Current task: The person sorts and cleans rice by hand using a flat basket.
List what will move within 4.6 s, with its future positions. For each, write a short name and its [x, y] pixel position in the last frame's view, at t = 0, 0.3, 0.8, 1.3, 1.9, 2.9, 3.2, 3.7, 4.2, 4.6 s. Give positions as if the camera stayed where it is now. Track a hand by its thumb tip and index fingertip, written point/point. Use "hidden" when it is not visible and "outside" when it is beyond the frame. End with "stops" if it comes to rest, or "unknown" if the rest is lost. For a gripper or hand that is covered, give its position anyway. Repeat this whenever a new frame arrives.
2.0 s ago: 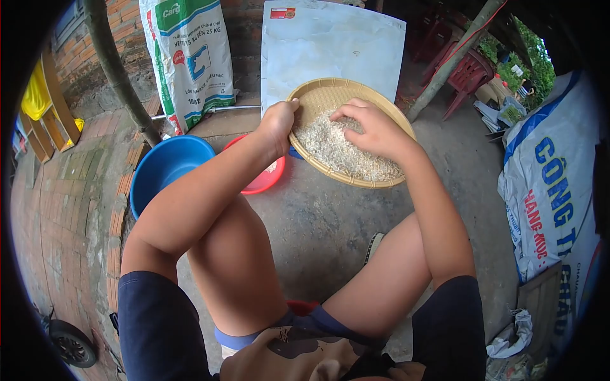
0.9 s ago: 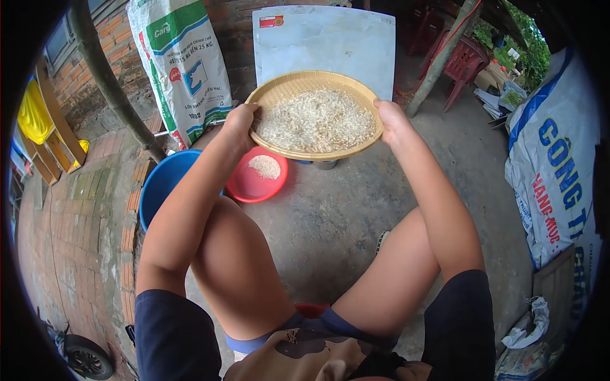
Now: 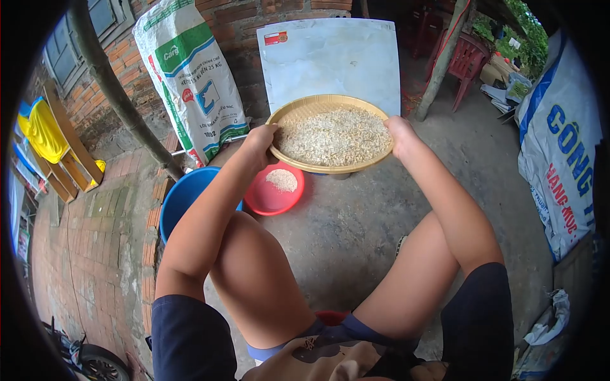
round woven bamboo basket of rice: [330, 133] [335, 128] [329, 129] [332, 128] [348, 123] [312, 123] [301, 120] [283, 156] [291, 168] [304, 170]
left hand: [274, 126]/[281, 131] [274, 124]/[283, 130] [275, 119]/[285, 123] [279, 120]/[289, 123] [291, 112]/[300, 119] [257, 113]/[266, 114] [245, 117]/[254, 118] [233, 156]/[240, 162] [252, 164]/[255, 172] [264, 163]/[266, 168]
right hand: [381, 123]/[369, 122] [384, 116]/[374, 117] [384, 116]/[375, 116] [390, 116]/[385, 114] [394, 112]/[386, 117] [370, 112]/[367, 112] [361, 104]/[351, 107] [335, 134]/[332, 137] [338, 160]/[337, 158] [348, 160]/[350, 160]

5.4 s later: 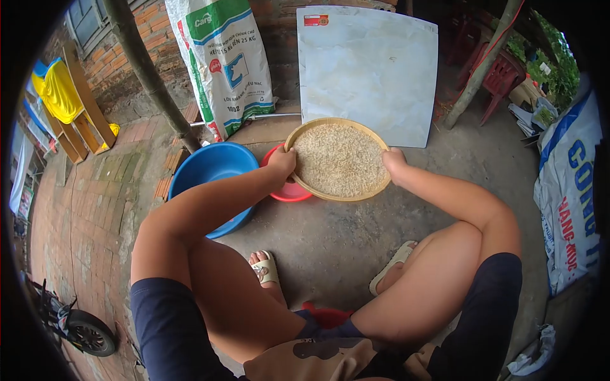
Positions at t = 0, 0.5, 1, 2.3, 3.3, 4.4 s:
round woven bamboo basket of rice: [337, 159] [334, 159] [336, 159] [326, 165] [319, 161] [358, 196]
left hand: [293, 147]/[293, 149] [288, 148]/[288, 150] [291, 148]/[290, 149] [280, 157]/[281, 156] [274, 150]/[271, 149] [322, 193]/[318, 193]
right hand: [381, 151]/[379, 155] [378, 152]/[379, 155] [379, 153]/[379, 157] [371, 154]/[371, 158] [365, 153]/[367, 154] [399, 188]/[398, 186]

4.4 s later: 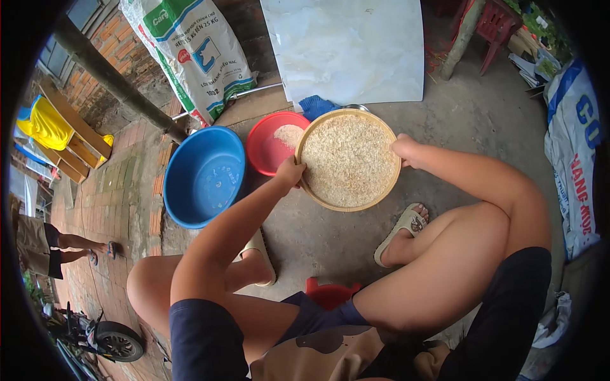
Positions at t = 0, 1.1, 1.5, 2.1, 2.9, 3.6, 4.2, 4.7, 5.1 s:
round woven bamboo basket of rice: [348, 160] [326, 196] stops
left hand: [305, 163]/[303, 163] [290, 197]/[286, 190] [315, 184]/[313, 171] [325, 214]/[327, 207] [327, 182]/[325, 179] [323, 217]/[320, 209] [339, 202]/[338, 198] [347, 224]/[349, 215] [338, 228]/[338, 224]
right hand: [391, 146]/[390, 145] [347, 180]/[351, 178] [342, 154]/[342, 151] [334, 176]/[335, 173] [338, 172]/[330, 178] [344, 182]/[338, 186] [336, 186]/[332, 194] [347, 181]/[345, 188] [347, 181]/[345, 188]

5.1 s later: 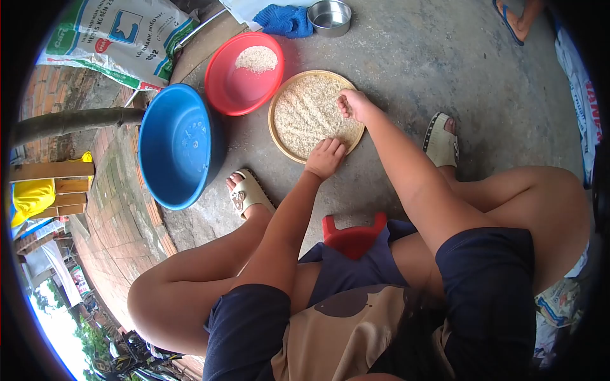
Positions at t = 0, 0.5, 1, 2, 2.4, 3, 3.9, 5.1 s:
left hand: [342, 155]/[341, 149] [344, 152]/[340, 149] [324, 95]/[328, 105] [296, 46]/[304, 63] [298, 99]/[307, 97] [285, 96]/[293, 88] [310, 65]/[316, 63] [290, 97]/[299, 94]
right hand: [339, 93]/[339, 102] [338, 92]/[337, 101] [329, 94]/[325, 106] [318, 92]/[310, 102] [317, 82]/[312, 92] [282, 101]/[282, 103] [316, 97]/[320, 78] [329, 99]/[326, 87]

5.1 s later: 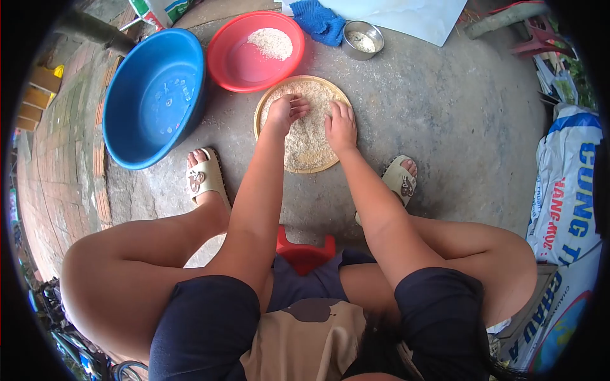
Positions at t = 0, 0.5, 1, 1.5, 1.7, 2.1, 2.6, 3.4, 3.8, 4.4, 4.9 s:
left hand: [291, 96]/[301, 97] [284, 107]/[296, 109] [274, 105]/[286, 104] [264, 105]/[275, 103] [267, 104]/[278, 102] [266, 104]/[276, 104] [277, 104]/[289, 104] [288, 107]/[299, 107] [286, 102]/[298, 101] [295, 98]/[305, 98] [275, 91]/[287, 91]
right hand: [328, 115]/[331, 103] [294, 117]/[292, 112] [294, 118]/[292, 112] [302, 96]/[301, 84] [293, 102]/[293, 96] [285, 114]/[283, 106] [302, 113]/[303, 111] [304, 118]/[302, 114] [299, 139]/[302, 127] [294, 115]/[296, 112] [293, 145]/[292, 140]

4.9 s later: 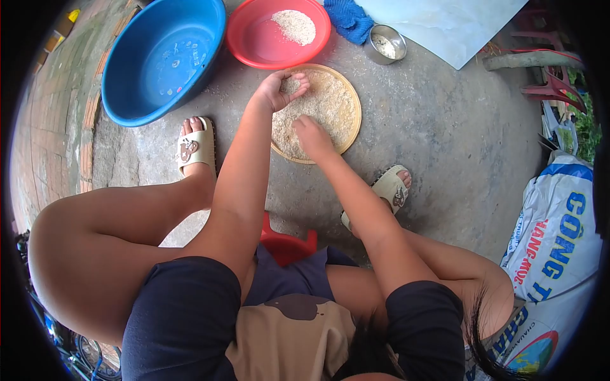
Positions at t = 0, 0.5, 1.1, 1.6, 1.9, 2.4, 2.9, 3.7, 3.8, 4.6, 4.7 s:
left hand: [290, 74]/[303, 77] [290, 77]/[302, 81] [286, 70]/[300, 75] [288, 70]/[301, 73] [300, 82]/[312, 85] [345, 95]/[335, 97] [318, 79]/[314, 75] [320, 102]/[323, 83] [320, 102]/[323, 83] unknown
right hand: [296, 132]/[296, 126] [303, 96]/[302, 91] [281, 140]/[278, 133] [308, 94]/[308, 89] [300, 94]/[300, 89] [339, 89]/[325, 84] [337, 93]/[327, 91] [389, 59]/[391, 64] [406, 48]/[408, 54] [419, 35]/[410, 35] [416, 31]/[406, 33]

